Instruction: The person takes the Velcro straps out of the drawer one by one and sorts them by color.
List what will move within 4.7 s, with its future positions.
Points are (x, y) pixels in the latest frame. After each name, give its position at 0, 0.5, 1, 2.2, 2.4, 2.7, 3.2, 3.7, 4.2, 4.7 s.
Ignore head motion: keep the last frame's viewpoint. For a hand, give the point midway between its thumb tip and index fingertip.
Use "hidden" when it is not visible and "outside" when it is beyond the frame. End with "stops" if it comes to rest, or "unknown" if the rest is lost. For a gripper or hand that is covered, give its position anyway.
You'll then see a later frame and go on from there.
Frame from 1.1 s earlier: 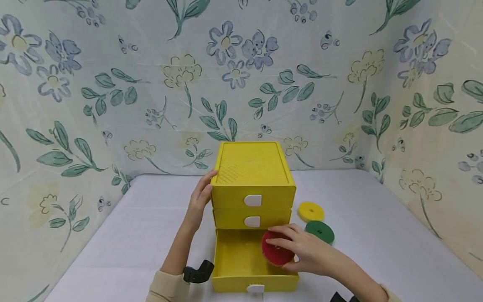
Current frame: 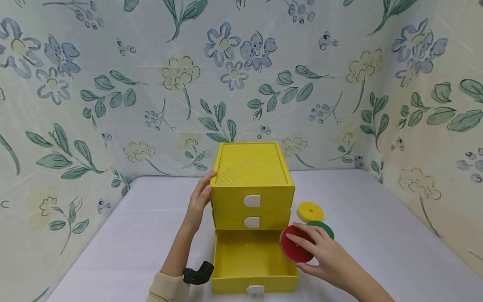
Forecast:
red Velcro strap roll: (298, 243) (309, 244) (321, 246) (332, 259) stops
right hand: (295, 252) (306, 253) (317, 251) (328, 264) (327, 266) (326, 265) (325, 264) (323, 258) (305, 253) (287, 271)

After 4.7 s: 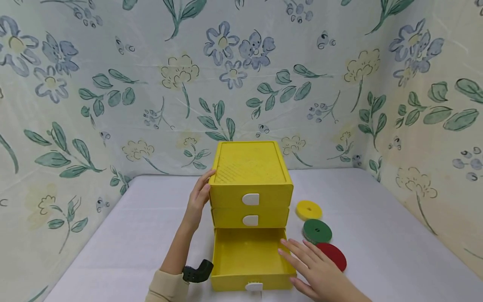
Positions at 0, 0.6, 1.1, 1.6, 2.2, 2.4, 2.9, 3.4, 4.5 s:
yellow drawer with white handle: (253, 262) (253, 262) (253, 262) (252, 260) (252, 255) (251, 253) (251, 247) (250, 241) hidden
right hand: (285, 268) (269, 300) outside outside (258, 298) (258, 294) (254, 279) (252, 267) unknown

